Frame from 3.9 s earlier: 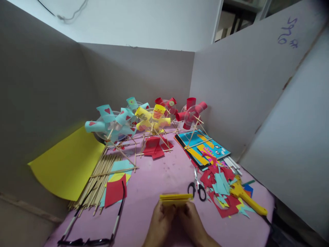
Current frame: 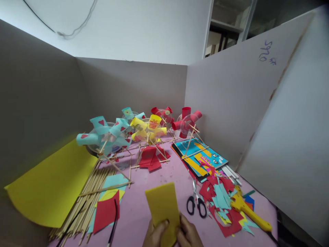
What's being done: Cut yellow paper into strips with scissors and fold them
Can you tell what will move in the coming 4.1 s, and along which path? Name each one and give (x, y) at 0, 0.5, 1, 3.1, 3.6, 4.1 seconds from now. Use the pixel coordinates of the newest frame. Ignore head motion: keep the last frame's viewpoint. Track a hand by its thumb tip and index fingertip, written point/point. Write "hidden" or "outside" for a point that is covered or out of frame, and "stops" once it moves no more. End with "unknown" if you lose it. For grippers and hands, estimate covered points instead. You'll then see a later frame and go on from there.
stack of yellow paper strips: (164, 212) (158, 208) (161, 212) (169, 217) (174, 226) (169, 212)
right hand: (173, 230)/(169, 226) (179, 231)/(174, 217) (173, 235)/(170, 220) (177, 237)/(174, 214) (174, 230)/(167, 231) (179, 227)/(175, 228)

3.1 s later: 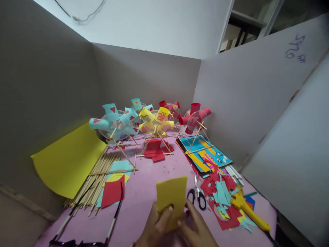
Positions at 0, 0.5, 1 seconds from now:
stack of yellow paper strips: (171, 202) (176, 211) (171, 198)
left hand: (174, 206)/(177, 201) (179, 213)/(179, 210) (173, 188)/(175, 187)
right hand: (177, 220)/(176, 201) (175, 214)/(169, 214) (180, 213)/(175, 214)

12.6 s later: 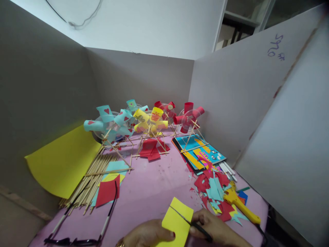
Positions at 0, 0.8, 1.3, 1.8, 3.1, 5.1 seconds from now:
stack of yellow paper strips: (175, 228) (153, 221) hidden hidden (157, 199) (159, 192)
black-handled scissors: (192, 224) (176, 177) (177, 174) stops
small yellow paper offcuts: hidden (179, 211) (175, 206) (205, 176) stops
left hand: (176, 241)/(183, 234) (157, 216)/(165, 217) unknown
right hand: (191, 238)/(186, 240) (181, 182)/(176, 177) (179, 216)/(176, 206) (190, 181)/(189, 176) (163, 205)/(156, 205) unknown

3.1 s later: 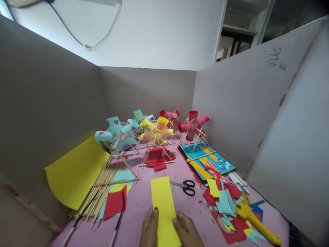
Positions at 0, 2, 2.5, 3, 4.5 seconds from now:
stack of yellow paper strips: (165, 212) (167, 204) (167, 202) (170, 205) (173, 214)
left hand: (160, 208)/(160, 206) (161, 203)/(165, 204) (157, 200)/(160, 195) (164, 205)/(165, 214) (168, 211)/(168, 214)

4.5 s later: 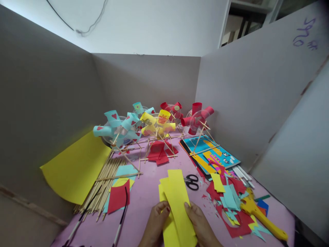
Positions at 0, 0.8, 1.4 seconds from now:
left hand: (172, 207)/(172, 209) (172, 204)/(173, 198) (171, 204)/(165, 196)

